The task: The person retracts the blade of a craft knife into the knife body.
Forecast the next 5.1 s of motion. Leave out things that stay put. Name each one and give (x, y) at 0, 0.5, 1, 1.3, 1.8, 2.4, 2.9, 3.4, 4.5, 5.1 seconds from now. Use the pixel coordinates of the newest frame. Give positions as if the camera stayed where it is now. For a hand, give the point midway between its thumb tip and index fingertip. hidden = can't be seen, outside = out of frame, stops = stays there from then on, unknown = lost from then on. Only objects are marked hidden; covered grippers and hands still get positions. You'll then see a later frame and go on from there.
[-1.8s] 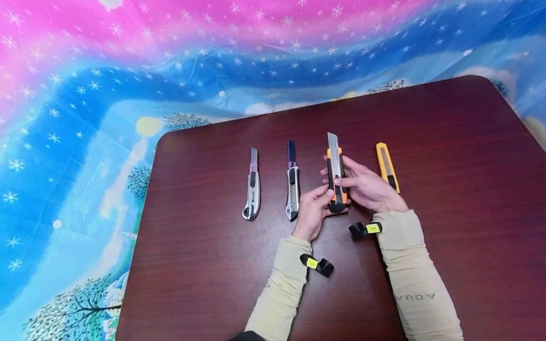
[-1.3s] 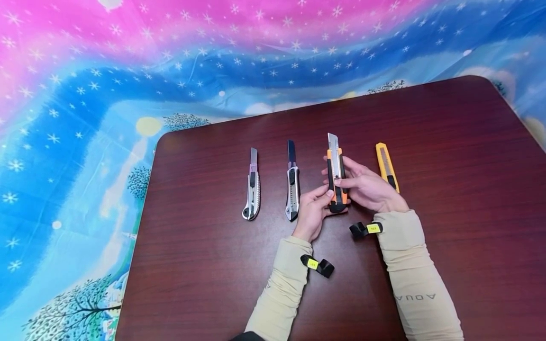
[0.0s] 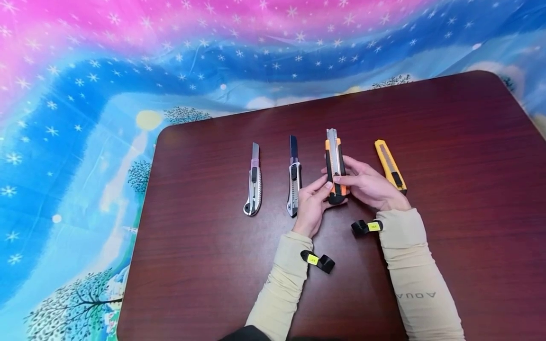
right hand: (332, 167) (332, 164) (332, 159) (330, 160) (334, 159) (331, 160) (331, 161) (331, 162) (336, 157) (340, 157)

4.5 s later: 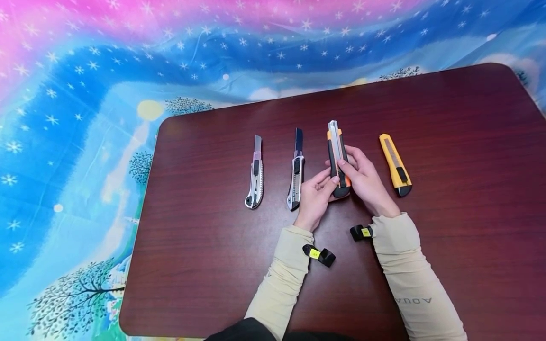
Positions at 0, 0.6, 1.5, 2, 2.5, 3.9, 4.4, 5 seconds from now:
left hand: (341, 172) (345, 174) (345, 177) (346, 174) (342, 174) (350, 185) (351, 184) (309, 168)
right hand: (341, 152) (345, 152) (344, 156) (348, 156) (348, 161) (349, 166) (355, 158) (348, 155)

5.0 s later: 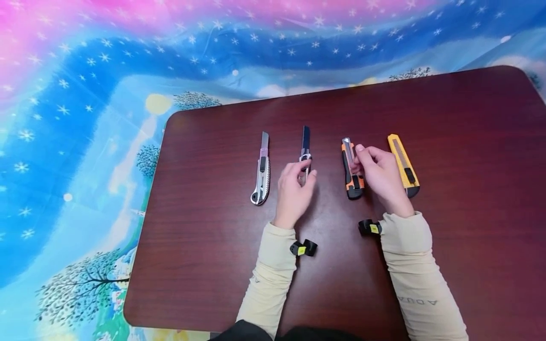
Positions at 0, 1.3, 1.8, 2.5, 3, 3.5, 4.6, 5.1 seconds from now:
silver craft knife with black grip and dark blade: (305, 169) (311, 170) (318, 175) stops
left hand: (317, 166) (319, 174) (329, 183) (330, 193) (330, 193) (330, 193) (327, 190) (321, 178)
right hand: (357, 154) (324, 154) (325, 156) (315, 162) (315, 159) (315, 159) stops

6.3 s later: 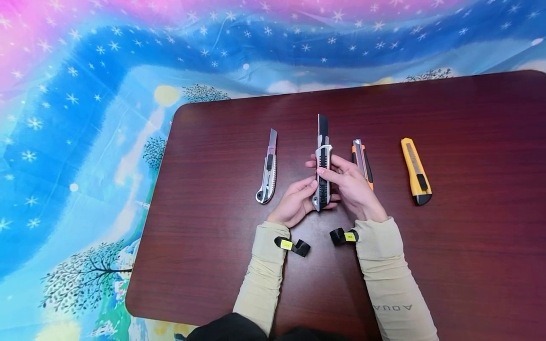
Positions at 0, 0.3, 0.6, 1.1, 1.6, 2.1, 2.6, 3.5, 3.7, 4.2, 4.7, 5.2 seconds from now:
silver craft knife with black grip and dark blade: (323, 173) (323, 174) (321, 172) (323, 168) stops

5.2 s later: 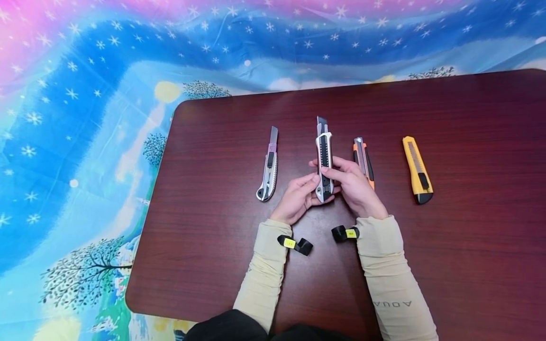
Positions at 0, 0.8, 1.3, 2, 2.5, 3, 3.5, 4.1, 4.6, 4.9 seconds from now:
left hand: (328, 175) (325, 173) (324, 174) (323, 173) (322, 171) (318, 167) (315, 165) (317, 167) (322, 174) (321, 173)

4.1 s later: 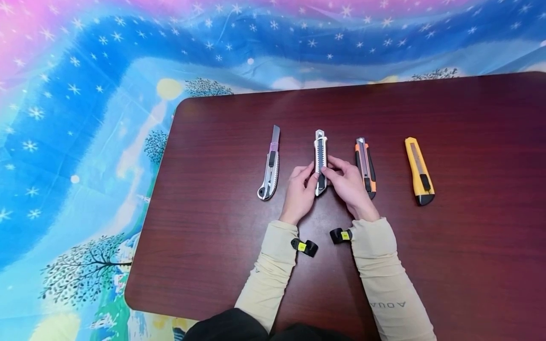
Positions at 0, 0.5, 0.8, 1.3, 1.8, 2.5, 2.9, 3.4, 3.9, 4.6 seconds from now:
silver craft knife with light blade: (271, 170) (271, 170) (271, 170) (271, 170) (271, 170) (271, 170) (271, 166) (272, 166) (284, 159) (318, 165)
left hand: (319, 167) (324, 174) (322, 173) (325, 174) (325, 175) (265, 157) (260, 160) (272, 165) (286, 161) (319, 168)
right hand: (328, 161) (327, 163) (329, 163) (330, 162) (330, 162) (312, 158) (284, 169) (278, 174) (299, 159) (322, 148)

